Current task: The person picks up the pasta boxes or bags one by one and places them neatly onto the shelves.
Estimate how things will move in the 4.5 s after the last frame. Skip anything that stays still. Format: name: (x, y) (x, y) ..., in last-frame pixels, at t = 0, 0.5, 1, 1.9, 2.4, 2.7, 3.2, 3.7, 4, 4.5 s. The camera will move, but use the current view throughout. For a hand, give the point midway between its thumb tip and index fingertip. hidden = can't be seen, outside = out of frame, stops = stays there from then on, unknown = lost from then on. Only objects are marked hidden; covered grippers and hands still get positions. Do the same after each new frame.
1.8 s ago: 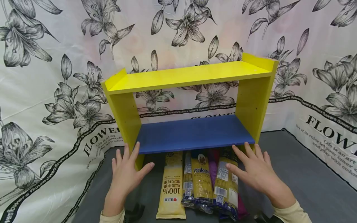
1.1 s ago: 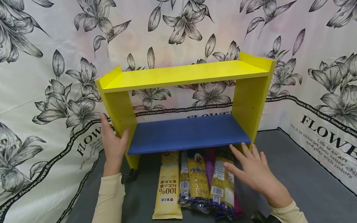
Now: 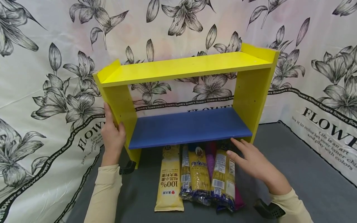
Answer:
clear spaghetti bag with blue patterned ends: (224, 177) (224, 177) (223, 176) (231, 178) (233, 192) (223, 194) (184, 172) (161, 88) (162, 75) (158, 70)
right hand: (230, 145) (231, 150) (226, 157) (231, 160) (228, 173) (214, 176) (173, 146) (157, 66) (166, 59) (175, 52)

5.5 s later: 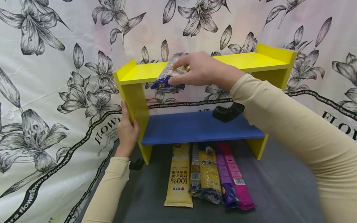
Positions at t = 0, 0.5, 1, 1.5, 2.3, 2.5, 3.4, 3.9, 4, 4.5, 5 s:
clear spaghetti bag with blue patterned ends: (171, 72) (162, 73) (135, 74) (129, 75) (129, 75) (129, 74) stops
right hand: (173, 76) (166, 77) (138, 78) (130, 77) (129, 78) (138, 72) (226, 141) (226, 163) (225, 163) (223, 162) (227, 163)

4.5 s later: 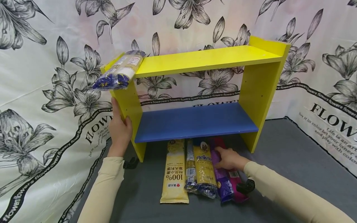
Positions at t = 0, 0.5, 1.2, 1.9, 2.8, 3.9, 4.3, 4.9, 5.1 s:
pink and purple pasta bag: (227, 172) (229, 172) (235, 178) (239, 188) (229, 132) (193, 60) (189, 61) (184, 64) (184, 64)
right hand: (217, 157) (221, 158) (232, 167) (238, 178) (226, 113) (199, 44) (198, 42) (189, 50) (188, 60)

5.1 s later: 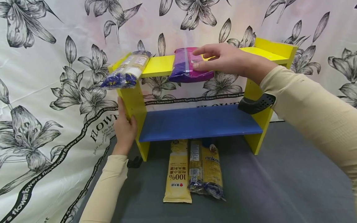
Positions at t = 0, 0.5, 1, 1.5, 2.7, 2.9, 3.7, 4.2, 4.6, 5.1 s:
pink and purple pasta bag: (190, 64) (176, 65) (163, 66) stops
Ankara spaghetti bag: (212, 168) (212, 168) (212, 168) (212, 168) (212, 168) (212, 168) (212, 168) (212, 168) (214, 168) (221, 172)
right hand: (195, 60) (180, 66) (167, 66) (166, 67) (249, 114) (248, 127) (216, 156) (209, 157) (212, 157) (220, 164)

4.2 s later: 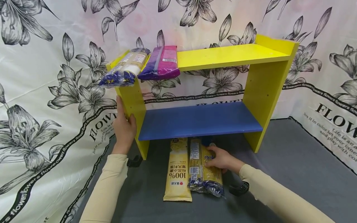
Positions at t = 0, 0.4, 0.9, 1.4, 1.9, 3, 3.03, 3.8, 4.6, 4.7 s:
Ankara spaghetti bag: (212, 167) (214, 166) (221, 171) (233, 187) (235, 192) (254, 114) (252, 110) (217, 53) (206, 58) (206, 59)
right hand: (209, 155) (212, 155) (220, 162) (232, 177) (234, 182) (253, 104) (253, 100) (221, 42) (210, 40) (208, 42)

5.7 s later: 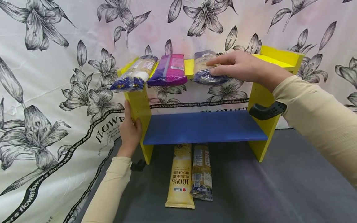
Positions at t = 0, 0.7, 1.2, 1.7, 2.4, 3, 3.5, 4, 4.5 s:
right hand: (210, 67) (204, 66) (205, 66) (238, 75) (241, 140) (218, 159) (203, 157) stops

